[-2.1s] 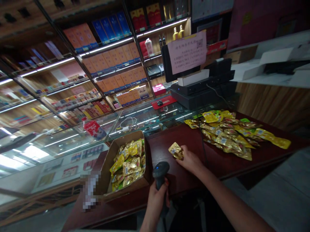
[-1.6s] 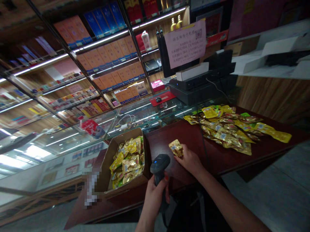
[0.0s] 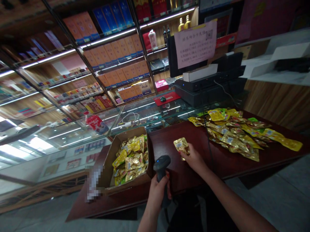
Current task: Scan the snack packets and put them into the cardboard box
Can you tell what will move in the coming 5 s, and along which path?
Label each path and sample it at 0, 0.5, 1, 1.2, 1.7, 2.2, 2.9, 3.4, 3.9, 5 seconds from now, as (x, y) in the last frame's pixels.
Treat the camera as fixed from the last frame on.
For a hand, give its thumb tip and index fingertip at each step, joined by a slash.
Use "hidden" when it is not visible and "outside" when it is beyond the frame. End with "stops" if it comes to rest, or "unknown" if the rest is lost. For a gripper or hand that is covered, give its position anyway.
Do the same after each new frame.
black barcode scanner: (161, 168) (159, 168) (160, 167) (160, 168) (163, 168) (165, 164) (170, 160) (169, 160) (160, 169) (166, 167)
yellow snack packet: (196, 121) (196, 121) (188, 125) (179, 141) (181, 148) (183, 149) (183, 148) (183, 148) (132, 144) (135, 144)
gold snack packet: hidden hidden (198, 127) (191, 135) (188, 134) (188, 134) (188, 134) (188, 134) (188, 134) (182, 154)
left hand: (169, 174)/(168, 174) (166, 173)/(165, 175) (168, 174)/(167, 175) (168, 174)/(167, 175) (171, 176)/(169, 176) (173, 173)/(172, 172) (179, 170)/(177, 171) (176, 169)/(174, 170) (169, 172)/(168, 174) (174, 174)/(172, 175)
right hand: (181, 151)/(183, 145) (163, 134)/(163, 131) (183, 134)/(186, 129) (180, 149)/(180, 143) (181, 147)/(188, 139) (183, 154)/(182, 143) (183, 154)/(182, 140) (183, 152)/(186, 137) (132, 145)/(136, 131) (185, 158)/(182, 145)

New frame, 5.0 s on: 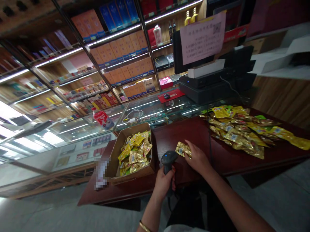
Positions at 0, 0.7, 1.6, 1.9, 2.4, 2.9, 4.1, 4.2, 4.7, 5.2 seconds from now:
green snack packet: hidden hidden hidden hidden hidden hidden (202, 110) (202, 110) (183, 142) (183, 147)
left hand: (176, 168)/(174, 168) (175, 167)/(173, 168) (174, 167)/(173, 166) (176, 169)/(174, 168) (176, 170)/(174, 170) (172, 168)/(171, 167) (170, 167)/(169, 169) (169, 167)/(170, 169) (172, 167)/(170, 167) (174, 169)/(171, 168)
right hand: (187, 153)/(184, 141) (190, 150)/(185, 145) (187, 152)/(185, 142) (188, 151)/(185, 142) (188, 151)/(186, 142) (187, 148)/(187, 139) (204, 115)/(203, 116) (204, 113)/(202, 113) (190, 155)/(181, 151) (184, 151)/(182, 140)

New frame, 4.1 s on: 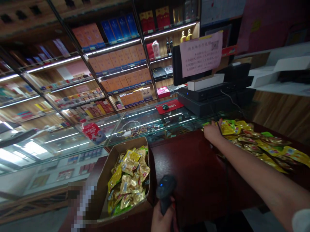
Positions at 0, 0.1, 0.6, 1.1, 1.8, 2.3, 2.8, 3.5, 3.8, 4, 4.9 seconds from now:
black barcode scanner: (166, 191) (165, 191) (167, 191) (169, 192) (172, 190) (177, 191) (177, 193) (168, 190) (168, 189) (167, 191) (169, 193)
green snack packet: (207, 125) (207, 125) (188, 165) (187, 170) (193, 172) (190, 174) (190, 173) (168, 162) (138, 178) stops
left hand: (174, 202)/(172, 202) (173, 202)/(173, 201) (177, 203)/(174, 201) (179, 205)/(175, 201) (183, 205)/(180, 203) (188, 209)/(184, 204) (189, 212)/(186, 209) (179, 201)/(175, 199) (177, 200)/(175, 199) (177, 200)/(175, 200) (179, 205)/(175, 201)
right hand: (208, 130)/(206, 130) (208, 128)/(206, 128) (197, 181)/(186, 176) (189, 175)/(186, 161) (194, 171)/(188, 158) (192, 176)/(187, 161) (193, 176)/(187, 161) (170, 162)/(170, 148) (157, 152)/(155, 145) (191, 139)/(188, 136) (193, 179)/(188, 175)

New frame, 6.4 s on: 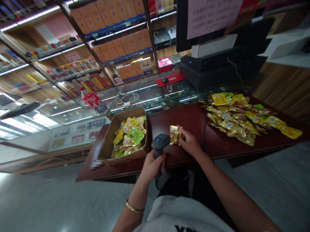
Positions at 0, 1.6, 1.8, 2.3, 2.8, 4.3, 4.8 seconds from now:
gold snack packet: (175, 135) (155, 120) (135, 120) hidden hidden hidden hidden
bunch of gold and yellow snack packets: hidden hidden hidden (208, 102) (206, 104) (193, 111) (193, 111)
right hand: (180, 138)/(177, 125) (158, 122)/(158, 112) (138, 122)/(137, 111) (196, 102)/(203, 95) (200, 109)/(201, 103) (178, 134)/(174, 131) (178, 135)/(175, 127)

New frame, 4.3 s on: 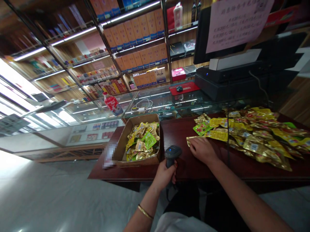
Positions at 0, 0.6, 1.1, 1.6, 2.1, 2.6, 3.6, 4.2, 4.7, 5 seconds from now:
gold snack packet: (192, 141) (187, 143) (187, 141) (190, 139) (190, 140) (190, 140) (151, 133) hidden hidden hidden
green snack packet: (202, 129) (202, 129) (202, 129) (202, 129) (202, 129) (202, 129) (202, 129) (197, 133) (193, 135) (195, 136)
right hand: (192, 144)/(187, 140) (192, 145)/(189, 136) (191, 145)/(187, 141) (193, 143)/(187, 135) (191, 145)/(188, 133) (191, 145)/(189, 132) (152, 137)/(151, 125) (204, 135)/(195, 128) (195, 136)/(196, 128) (194, 140)/(200, 127)

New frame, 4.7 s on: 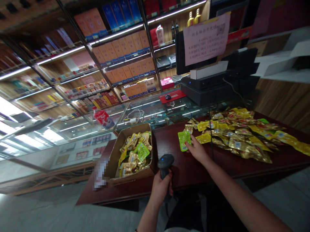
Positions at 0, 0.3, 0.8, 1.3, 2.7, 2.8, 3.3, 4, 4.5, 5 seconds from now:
green snack packet: (185, 140) (187, 141) (185, 142) (184, 142) (174, 138) (156, 140) (119, 169) stops
yellow snack packet: (204, 138) (204, 138) (204, 138) (204, 138) (204, 138) (204, 138) (204, 138) (180, 154) (181, 151) (182, 149)
right hand: (186, 142)/(187, 133) (187, 146)/(191, 132) (184, 151)/(181, 140) (186, 150)/(180, 140) (175, 145)/(173, 137) (159, 148)/(157, 138) (185, 142)/(179, 136) (182, 153)/(178, 146) (183, 149)/(181, 145) (182, 150)/(181, 139)

